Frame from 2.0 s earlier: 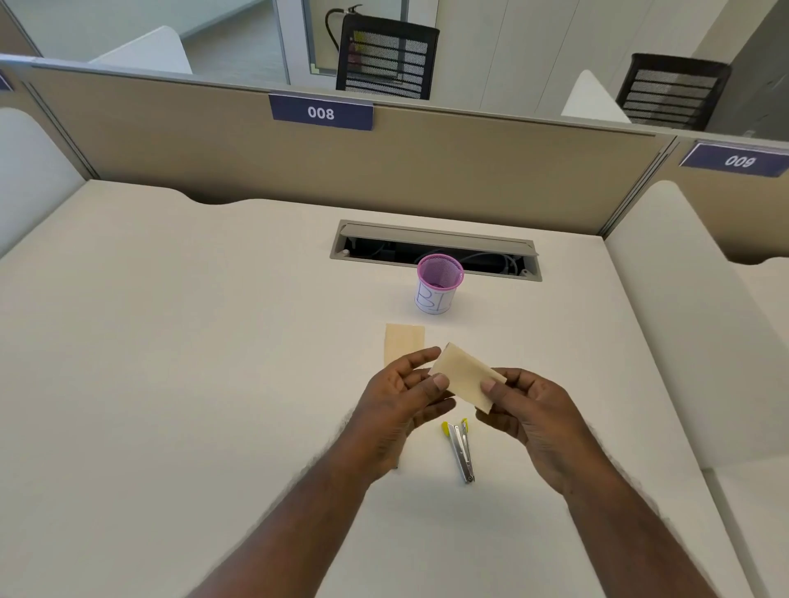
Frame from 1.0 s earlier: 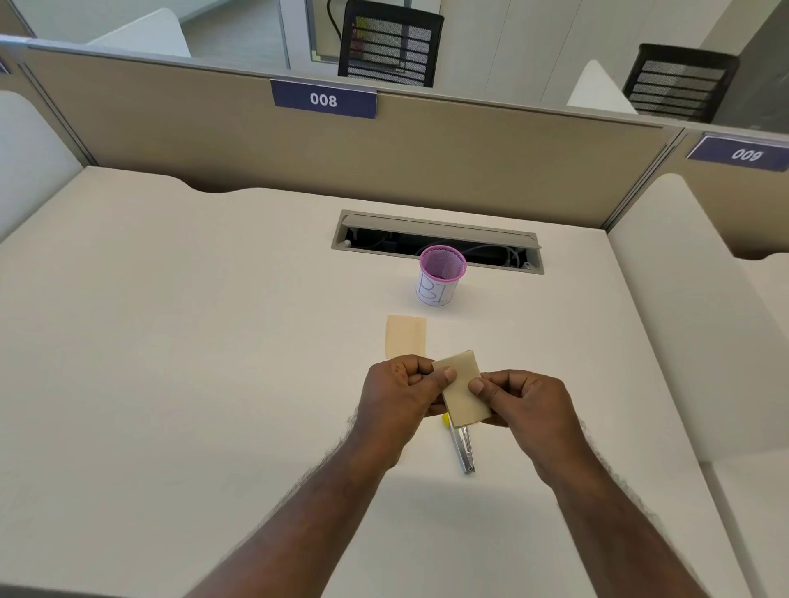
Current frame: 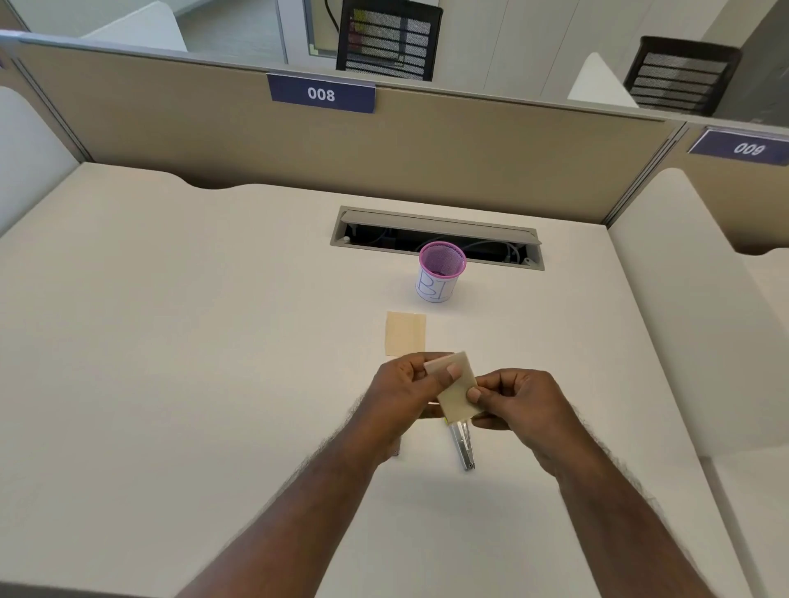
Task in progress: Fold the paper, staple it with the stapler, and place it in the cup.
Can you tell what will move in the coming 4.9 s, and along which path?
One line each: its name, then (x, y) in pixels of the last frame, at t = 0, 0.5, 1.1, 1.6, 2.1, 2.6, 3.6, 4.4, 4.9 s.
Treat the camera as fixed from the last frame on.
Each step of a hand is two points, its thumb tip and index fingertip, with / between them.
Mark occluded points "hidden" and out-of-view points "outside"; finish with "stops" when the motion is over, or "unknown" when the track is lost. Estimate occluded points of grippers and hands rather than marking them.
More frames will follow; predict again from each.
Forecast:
folded tan paper: (455, 387) (415, 353) (427, 357) (451, 373) (452, 375) (457, 376) (436, 339) (554, 279) (599, 299)
silver stapler with yellow tips: (461, 441) (461, 441) (485, 378) (478, 381) (466, 383) (467, 381) (474, 428) (478, 444) (478, 444)
left hand: (457, 370)/(460, 366) (400, 361)/(414, 359) (409, 360)/(419, 351) (429, 367)/(443, 359) (431, 371)/(449, 364) (435, 373)/(451, 366) (408, 337)/(408, 333) (544, 309)/(535, 274) (557, 296)/(565, 275)
right hand: (467, 391)/(467, 394) (447, 431)/(473, 405) (474, 387)/(464, 365) (468, 385)/(454, 379) (460, 381)/(451, 384) (461, 379)/(459, 386) (462, 423)/(484, 421) (571, 304)/(574, 275) (653, 294)/(671, 252)

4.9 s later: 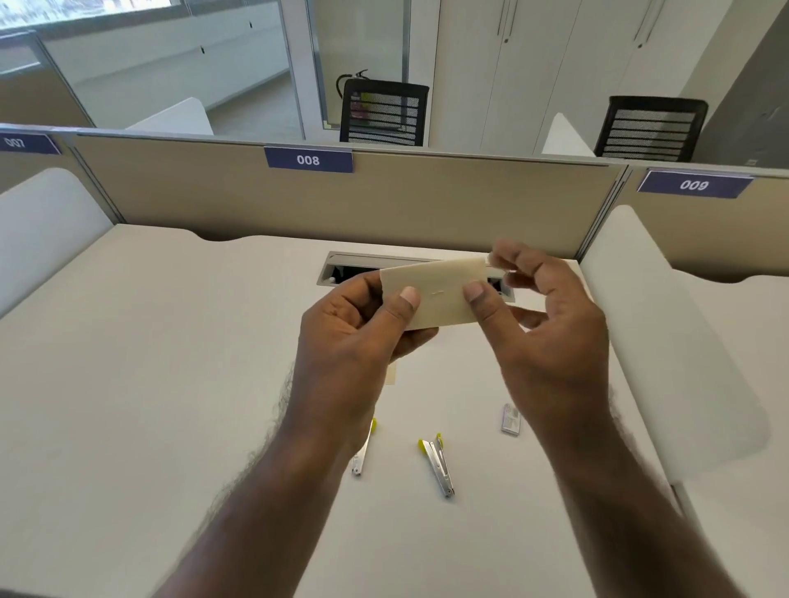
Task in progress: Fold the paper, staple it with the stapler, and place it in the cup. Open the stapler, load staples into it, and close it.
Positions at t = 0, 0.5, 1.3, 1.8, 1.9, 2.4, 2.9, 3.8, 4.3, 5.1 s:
folded tan paper: (438, 293) (442, 308) (416, 326) (395, 372) (394, 371) (414, 324) (404, 295) hidden hidden hidden
silver stapler with yellow tips: (362, 453) (362, 453) (362, 453) (362, 453) (362, 453) (362, 453) (362, 453) (362, 453) (356, 448) (335, 449)
left hand: (408, 293)/(417, 277) (425, 305)/(435, 291) (409, 330)/(413, 318) (382, 368)/(395, 361) (383, 366)/(394, 358) (341, 386)/(334, 362) (337, 395)/(334, 376) (345, 421)/(343, 401) (351, 438)/(349, 427) (337, 431)/(339, 427)
right hand: (472, 287)/(482, 255) (443, 306)/(436, 302) (418, 348)/(412, 332) (413, 367)/(416, 347) (411, 368)/(409, 358) (433, 318)/(431, 313) (414, 284)/(418, 284) (367, 443)/(381, 423) (360, 439)/(369, 426) (339, 442)/(351, 431)

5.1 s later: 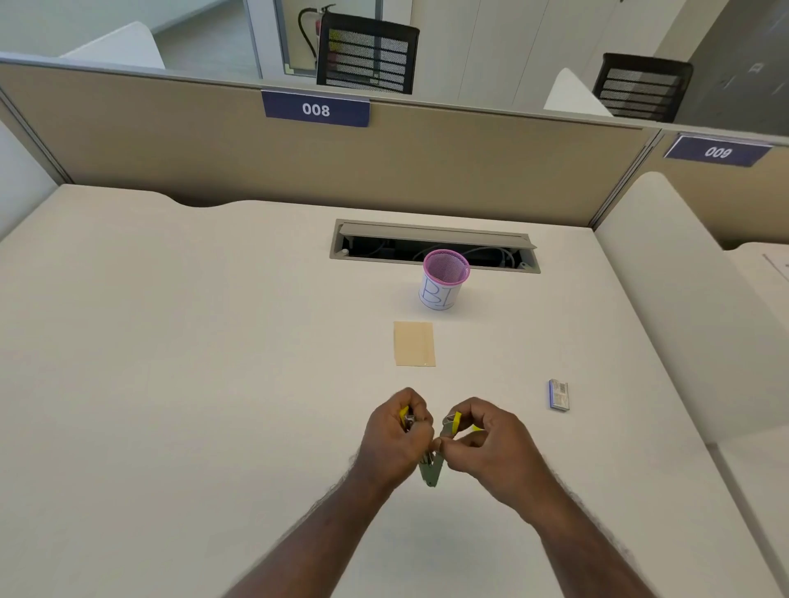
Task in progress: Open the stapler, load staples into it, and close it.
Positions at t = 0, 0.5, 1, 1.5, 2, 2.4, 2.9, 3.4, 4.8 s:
silver stapler with yellow tips: (432, 454) (436, 403) (421, 432) (428, 448) (424, 448) (430, 438) (426, 434) (430, 446) (431, 438)
left hand: (424, 432)/(427, 428) (410, 388)/(417, 366) (414, 396)/(432, 381) (425, 410)/(445, 403) (419, 406)/(438, 401) (426, 398)/(446, 398) (424, 395)/(443, 393) (430, 410)/(447, 409) (425, 408)/(423, 419)
right hand: (435, 445)/(443, 432) (459, 412)/(483, 406) (452, 410)/(444, 375) (431, 407)/(423, 378) (431, 430)/(431, 423) (452, 383)/(443, 371) (431, 396)/(421, 387) (435, 406)/(437, 404) (477, 399)/(471, 389)

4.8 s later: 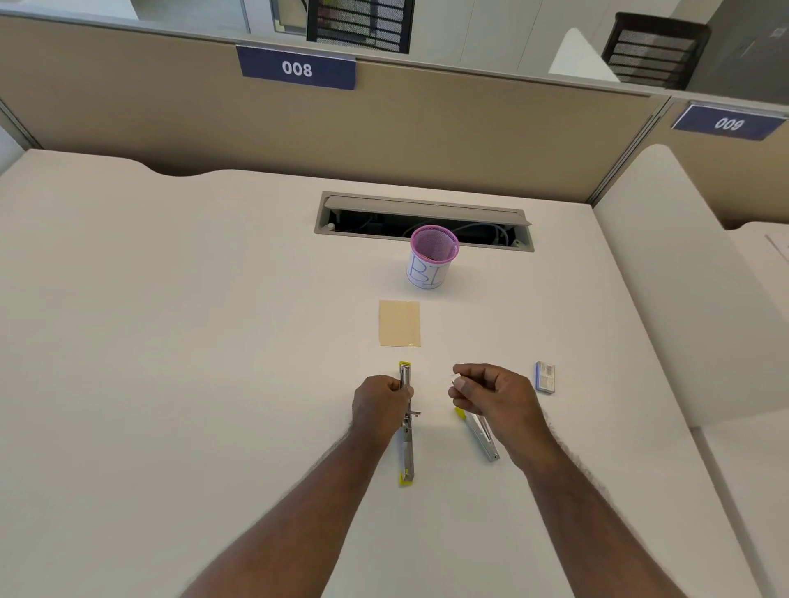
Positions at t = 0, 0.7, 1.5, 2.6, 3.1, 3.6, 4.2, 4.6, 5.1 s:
silver stapler with yellow tips: (407, 423) (426, 431) stops
small blue and grey staple box: (545, 377) (545, 377) (545, 377) (535, 383) (501, 349) (411, 369) (389, 379) (388, 381) (384, 387)
left hand: (407, 390)/(404, 401) (375, 364)/(377, 351) (363, 356)/(347, 327) (506, 392)/(497, 361) (487, 353)/(486, 328) (394, 372)/(400, 352) (373, 385)/(379, 362) (373, 387)/(379, 363) (369, 391)/(376, 368)
right hand: (458, 383)/(453, 372) (450, 282)/(451, 277) (502, 264)/(497, 256) (536, 407)/(532, 333) (547, 356)/(543, 324) (489, 390)/(483, 392) (492, 384)/(488, 388) (495, 387)/(490, 397) (504, 396)/(490, 382)

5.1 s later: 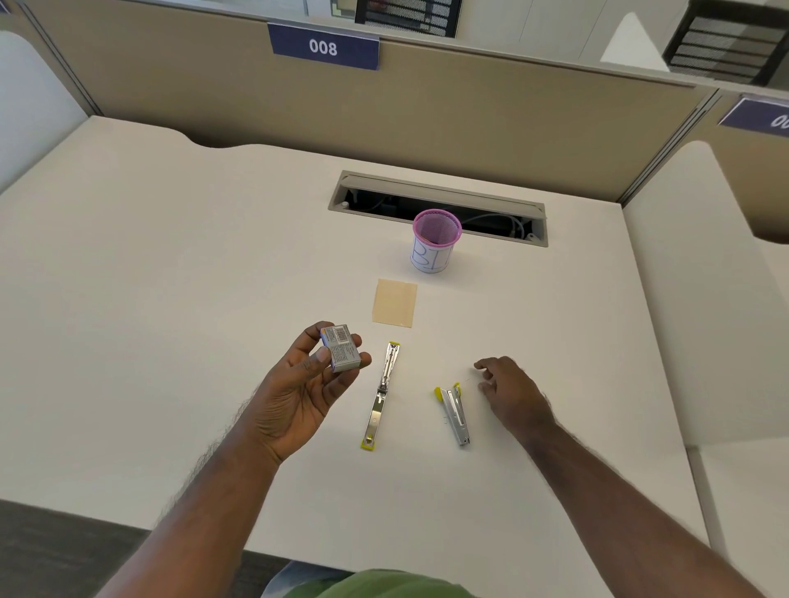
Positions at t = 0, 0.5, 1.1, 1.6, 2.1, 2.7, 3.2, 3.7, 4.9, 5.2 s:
small blue and grey staple box: (340, 348) (349, 348) (342, 352) (335, 362) (335, 364) (367, 343) (370, 332) (390, 350) stops
left hand: (328, 351)/(336, 330) (337, 351)/(344, 329) (330, 355)/(338, 334) (323, 366)/(331, 344) (324, 368)/(332, 345) (362, 343)/(360, 327) (369, 336)/(367, 319) (391, 357)/(375, 343) (387, 349)/(385, 337) (389, 349)/(384, 339)
right hand: (486, 386)/(475, 370) (476, 379)/(471, 385) (481, 374)/(477, 379) (476, 374)/(477, 377) (483, 369)/(482, 377) (399, 371)/(388, 354) (405, 371)/(401, 369) (412, 365)/(419, 376) (416, 379)/(427, 375) (422, 370)/(404, 356)

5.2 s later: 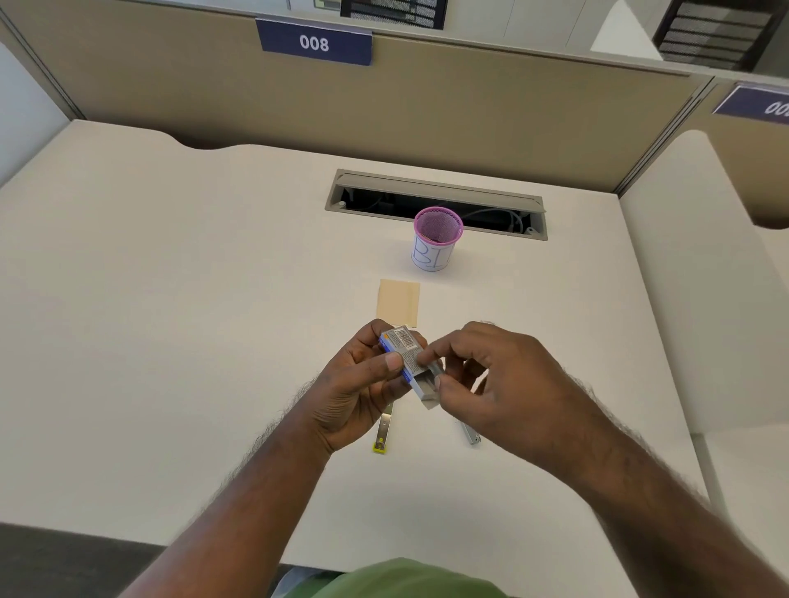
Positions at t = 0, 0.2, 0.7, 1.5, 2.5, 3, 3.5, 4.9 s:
silver stapler with yellow tips: (385, 423) (385, 423) (385, 423) (385, 423) (385, 423) (385, 423) (399, 380) (400, 357)
small blue and grey staple box: (407, 358) (400, 348) (425, 348) (457, 384) (545, 355) stops
small strip of staples: hidden (469, 355) hidden hidden hidden (448, 361) hidden (415, 363)
left hand: (407, 357)/(400, 346) (397, 347)/(398, 333) (421, 349)/(423, 332) (460, 390)/(464, 355) (383, 382)/(385, 370) (369, 363)/(377, 361) (398, 381)/(391, 371) (411, 375)/(401, 367)
right hand: (442, 377)/(423, 364) (458, 373)/(460, 359) (452, 389)/(454, 382) (465, 414)/(456, 369) (553, 362)/(550, 350) (440, 366)/(446, 357) (396, 383)/(400, 379) (421, 371)/(418, 359)

